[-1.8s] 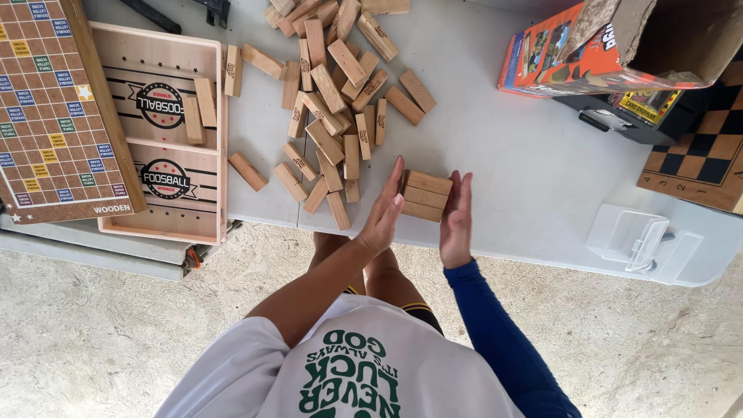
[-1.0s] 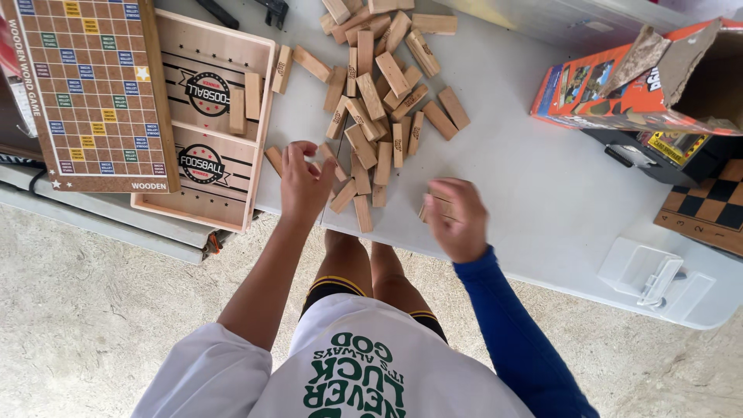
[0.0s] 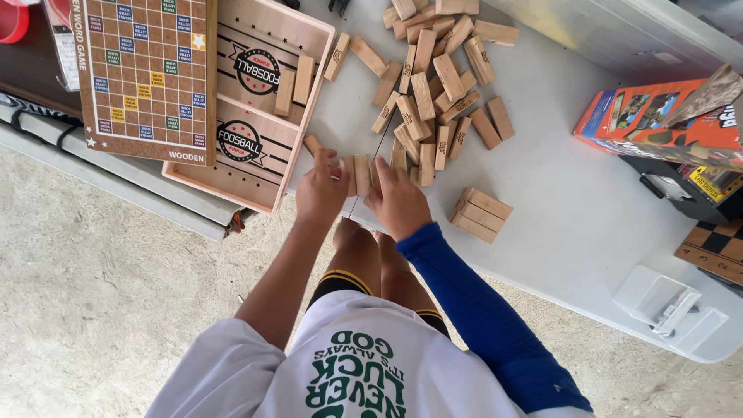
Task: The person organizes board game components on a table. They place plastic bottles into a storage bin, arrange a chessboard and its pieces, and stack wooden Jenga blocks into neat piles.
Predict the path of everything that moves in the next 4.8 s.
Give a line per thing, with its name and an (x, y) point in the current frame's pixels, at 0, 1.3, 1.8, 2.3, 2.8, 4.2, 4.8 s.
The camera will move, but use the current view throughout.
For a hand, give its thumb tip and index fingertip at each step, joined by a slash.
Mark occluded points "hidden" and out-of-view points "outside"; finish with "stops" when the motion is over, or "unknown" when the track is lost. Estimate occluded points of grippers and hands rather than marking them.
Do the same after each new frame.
row of three wooden Jenga blocks: (361, 175) (348, 176) (398, 187) (481, 205) (482, 211) stops
left hand: (347, 170)/(336, 158) (346, 201)/(342, 151) (381, 216)/(391, 162) (456, 224)/(485, 180) (450, 229)/(494, 174) (459, 194)/(455, 164) (393, 218)/(372, 174)
right hand: (369, 193)/(379, 159) (364, 172)/(374, 174) (408, 194)/(419, 191) (493, 211)/(502, 214) (470, 240)/(516, 182) (536, 218)/(536, 192) (385, 166)/(399, 156)

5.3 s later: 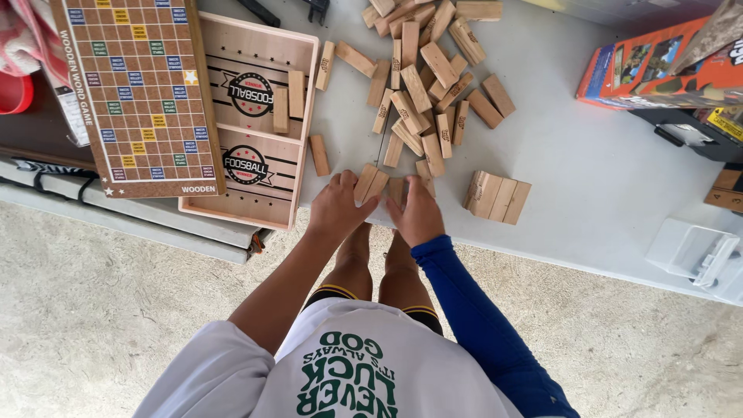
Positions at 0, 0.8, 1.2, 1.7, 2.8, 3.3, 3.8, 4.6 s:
row of three wooden Jenga blocks: (377, 186) (385, 200) (384, 202) (383, 202) (500, 203) (502, 197) stops
row of three wooden Jenga blocks: hidden hidden hidden hidden hidden hidden (409, 145) (387, 159)
left hand: (378, 200)/(353, 181) (371, 227)/(389, 176) (377, 235)/(355, 175) (373, 229)/(358, 177) (473, 226)/(483, 175) (470, 229)/(483, 164) (398, 156)/(403, 136) (380, 173)/(374, 135)
right hand: (388, 199)/(407, 178) (396, 222)/(408, 203) (394, 230)/(412, 187) (394, 228)/(406, 182) (503, 230)/(518, 184) (500, 234)/(531, 164) (416, 184)/(423, 163) (396, 180)/(411, 155)

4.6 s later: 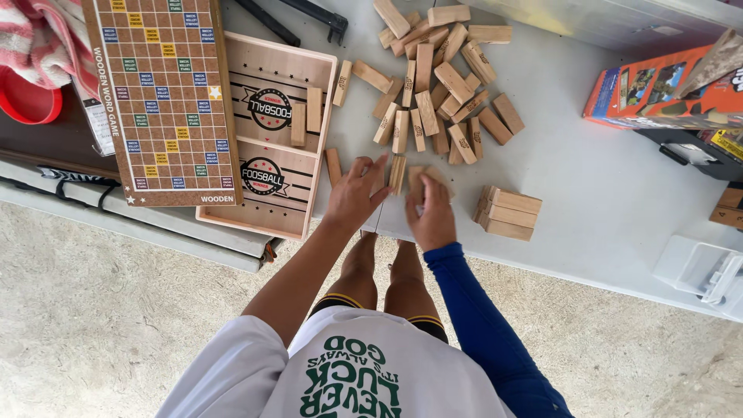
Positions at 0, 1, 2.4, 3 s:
row of three wooden Jenga blocks: (398, 175) (396, 188) (516, 211) (516, 211)
wooden Jenga block: (401, 131) (401, 131) (395, 122) (386, 191)
wooden Jenga block: (418, 130) (418, 130) (407, 116) (405, 179)
left hand: (391, 188)/(386, 151) (386, 211)/(393, 166) (414, 130)/(391, 115) (394, 190)/(373, 180)
right hand: (407, 195)/(422, 171) (397, 212)/(406, 167) (417, 227)/(434, 192) (429, 185)/(445, 168)

